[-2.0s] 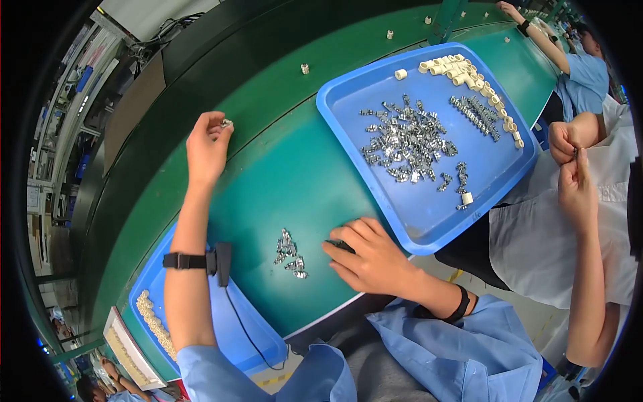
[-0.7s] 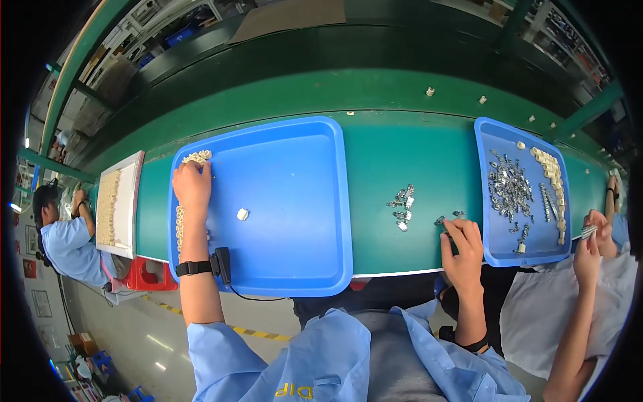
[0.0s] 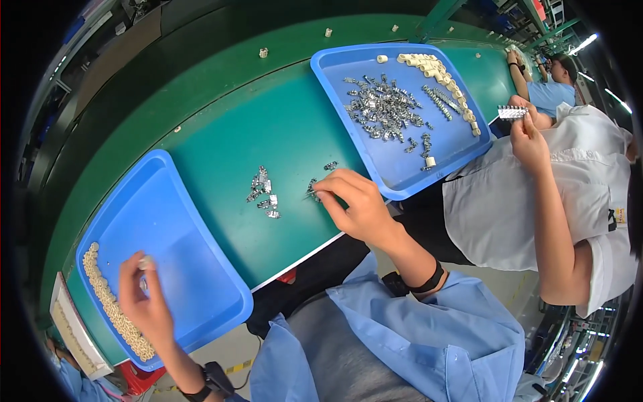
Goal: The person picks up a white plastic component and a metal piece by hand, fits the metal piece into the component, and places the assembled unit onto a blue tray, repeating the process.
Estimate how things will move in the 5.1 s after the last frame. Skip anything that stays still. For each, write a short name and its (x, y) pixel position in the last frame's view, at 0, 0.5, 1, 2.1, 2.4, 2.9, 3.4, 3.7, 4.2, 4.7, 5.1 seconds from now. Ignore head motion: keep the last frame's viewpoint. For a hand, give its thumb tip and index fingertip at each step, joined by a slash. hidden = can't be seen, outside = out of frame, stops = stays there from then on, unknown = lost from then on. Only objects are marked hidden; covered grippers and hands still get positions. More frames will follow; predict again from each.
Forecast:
white plastic component: (146, 263) (245, 287) (257, 310) (211, 79) (231, 69) (249, 60) (268, 53) stops
white plastic component: hidden hidden hidden hidden hidden hidden (93, 251) (96, 245) (102, 244) (215, 302) (235, 306)
small metal clip: (311, 191) (267, 259) (257, 312) (209, 81) (230, 70) hidden hidden hidden hidden hidden hidden
small metal clip: hidden hidden hidden hidden (306, 188) (313, 193) (318, 182) (320, 181) (318, 187) (227, 309) (238, 311)
left hand: (146, 264)/(142, 255) (251, 290)/(240, 272) (264, 310)/(246, 286) (217, 84)/(208, 78) (235, 72)/(227, 69) (229, 61)/(217, 39) (96, 250)/(91, 252) (100, 242)/(95, 249) (107, 247)/(105, 240) (215, 304)/(210, 270) (233, 310)/(228, 270)
right hand: (323, 193)/(320, 187) (283, 257)/(268, 251) (271, 308)/(249, 309) (316, 213)/(308, 197) (313, 204)/(309, 193) (324, 194)/(318, 187) (330, 186)/(324, 181) (331, 184)/(325, 179) (329, 187)/(325, 181) (244, 301)/(232, 300) (253, 305)/(242, 304)

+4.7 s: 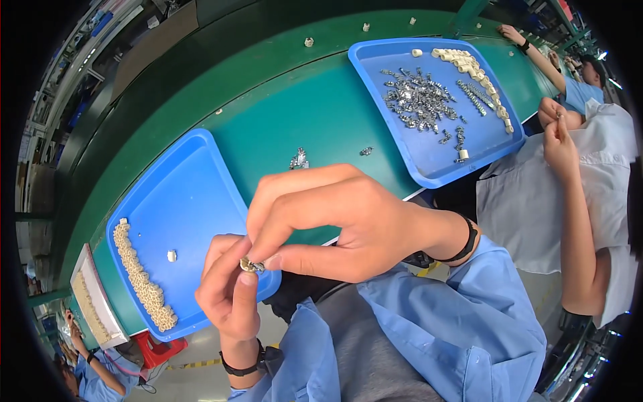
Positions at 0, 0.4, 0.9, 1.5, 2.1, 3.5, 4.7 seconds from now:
white plastic component: (247, 264) (264, 269) (272, 270) (278, 271) (256, 220) (334, 36) (334, 36)
white plastic component: hidden hidden hidden hidden hidden (122, 233) (277, 235)
small metal clip: (258, 266) (269, 270) (272, 268) (283, 266) (260, 215) hidden hidden
small metal clip: hidden hidden hidden hidden (368, 169) hidden (289, 201)
left hand: (246, 270)/(245, 235) (263, 276)/(263, 236) (270, 275)/(269, 236) (278, 273)/(275, 245) (257, 224)/(253, 196) (129, 222)/(124, 222) (273, 239)/(266, 226)
right hand: (276, 262)/(265, 258) (284, 266)/(274, 263) (288, 265)/(279, 260) (297, 264)/(289, 256) (310, 227)/(288, 199) (348, 163)/(341, 154) (304, 210)/(284, 194)

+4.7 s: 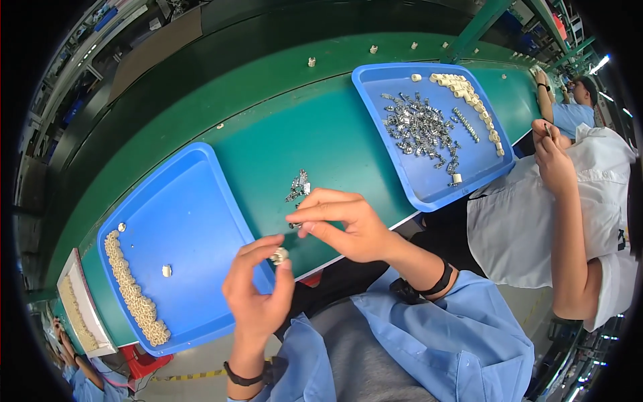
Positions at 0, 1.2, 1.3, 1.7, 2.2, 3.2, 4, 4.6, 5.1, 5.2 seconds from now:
white plastic component: (279, 256) (285, 275) (286, 275) (288, 278) (251, 190) (325, 58) stops
white plastic component: hidden hidden hidden hidden hidden hidden (122, 232) (122, 238) (216, 270) (226, 269)
small metal clip: (295, 224) (291, 276) (292, 276) (293, 279) (256, 185) hidden hidden hidden hidden hidden
small metal clip: hidden hidden hidden hidden hidden hidden (311, 199) (312, 200) (324, 199) (327, 189)
left hand: (274, 259)/(268, 247) (283, 275)/(275, 259) (284, 276)/(276, 261) (288, 276)/(281, 263) (251, 197)/(242, 180) (258, 68)/(250, 47) (123, 234)/(121, 226) (119, 241)/(123, 236) (207, 271)/(210, 264) (220, 271)/(221, 263)
right hand: (306, 233)/(288, 216) (308, 281)/(299, 273) (308, 280)/(301, 273) (306, 280)/(297, 272) (339, 216)/(331, 188) (324, 224)/(312, 196) (322, 198)/(319, 194) (325, 203)/(321, 195) (336, 200)/(335, 197) (336, 199)/(337, 195)

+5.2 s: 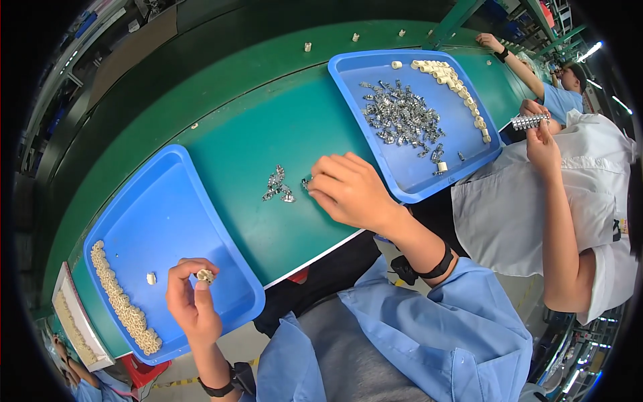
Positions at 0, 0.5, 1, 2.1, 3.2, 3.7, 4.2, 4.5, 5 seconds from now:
white plastic component: (205, 275) (226, 277) (248, 278) (255, 305) (261, 63) (265, 57) stops
white plastic component: hidden hidden hidden hidden hidden hidden (102, 245) (101, 245) (155, 253)
small metal clip: (305, 184) (304, 201) (277, 256) (256, 307) (258, 66) hidden hidden hidden hidden
small metal clip: hidden hidden hidden (322, 202) (322, 154) (319, 167) (317, 179) (315, 185) (270, 205)
left hand: (201, 277)/(202, 268) (223, 278)/(224, 269) (243, 282)/(251, 263) (245, 303)/(253, 283) (257, 73)/(250, 61) (101, 225)/(96, 217) (103, 247)/(97, 244) (102, 244)/(97, 243) (161, 255)/(149, 249)
right hand: (316, 193)/(316, 190) (310, 204)/(311, 199) (291, 258)/(273, 247) (275, 301)/(257, 302) (324, 180)/(318, 168) (332, 170)/(322, 164) (328, 178)/(330, 174) (325, 180)/(327, 176) (287, 204)/(283, 198)

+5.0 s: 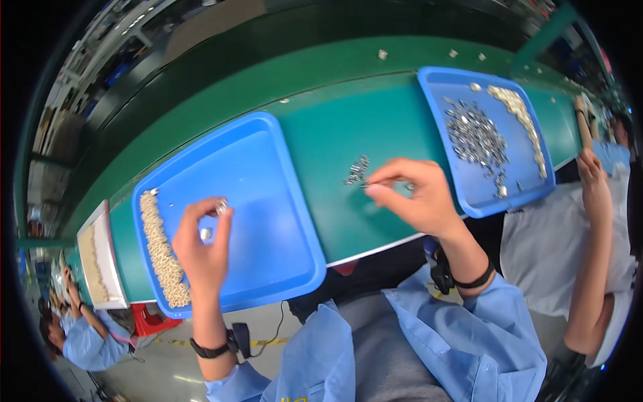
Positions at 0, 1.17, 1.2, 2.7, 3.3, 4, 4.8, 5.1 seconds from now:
white plastic component: (221, 208) (301, 253) (301, 253) (321, 275) (328, 274) (339, 266) (367, 287) (372, 288)
small metal clip: (367, 186) hidden hidden (337, 278) (342, 271) (367, 256) (439, 242) (449, 239)
left hand: (227, 211)/(216, 203) (310, 251)/(299, 243) (310, 252)/(299, 243) (322, 274)/(310, 268) (328, 271)/(319, 267) (346, 263)/(334, 256) (386, 290)/(370, 271) (386, 288)/(373, 270)
right hand: (372, 191)/(370, 185) (366, 243)/(356, 232) (365, 243)/(356, 232) (356, 269)/(344, 272) (360, 269)/(352, 269) (357, 268)/(359, 260) (395, 280)/(400, 267) (400, 276)/(405, 262)

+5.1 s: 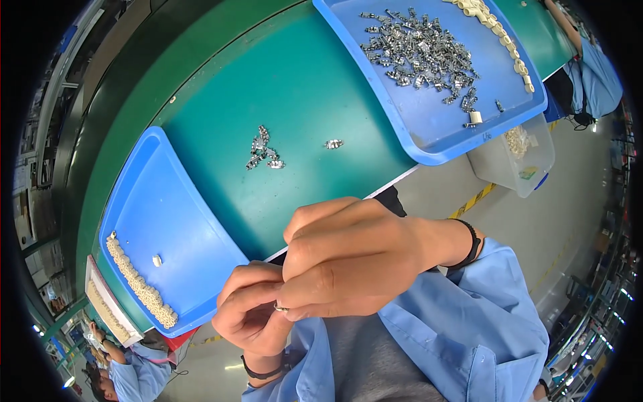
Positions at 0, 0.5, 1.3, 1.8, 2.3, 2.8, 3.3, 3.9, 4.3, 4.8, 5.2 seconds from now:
white plastic component: (280, 308) (295, 310) (307, 294) (310, 293) (282, 310) (275, 316) (261, 260) outside outside outside outside
small metal clip: (282, 309) (293, 313) (298, 300) (295, 303) (273, 318) (273, 326) (260, 263) outside outside hidden hidden
left hand: (300, 304)/(280, 285) (311, 300)/(288, 285) (292, 290)/(279, 289) (283, 293)/(275, 294) (294, 297)/(269, 307) (294, 301)/(263, 312) (270, 260)/(249, 254) outside outside unknown
right hand: (290, 308)/(287, 294) (295, 305)/(293, 291) (302, 298)/(301, 289) (297, 306)/(293, 296) (295, 311)/(283, 322) (289, 311)/(277, 323) (295, 261)/(270, 253) (309, 180)/(299, 143) (327, 179)/(318, 150) (333, 139)/(330, 137) (338, 133)/(337, 126)

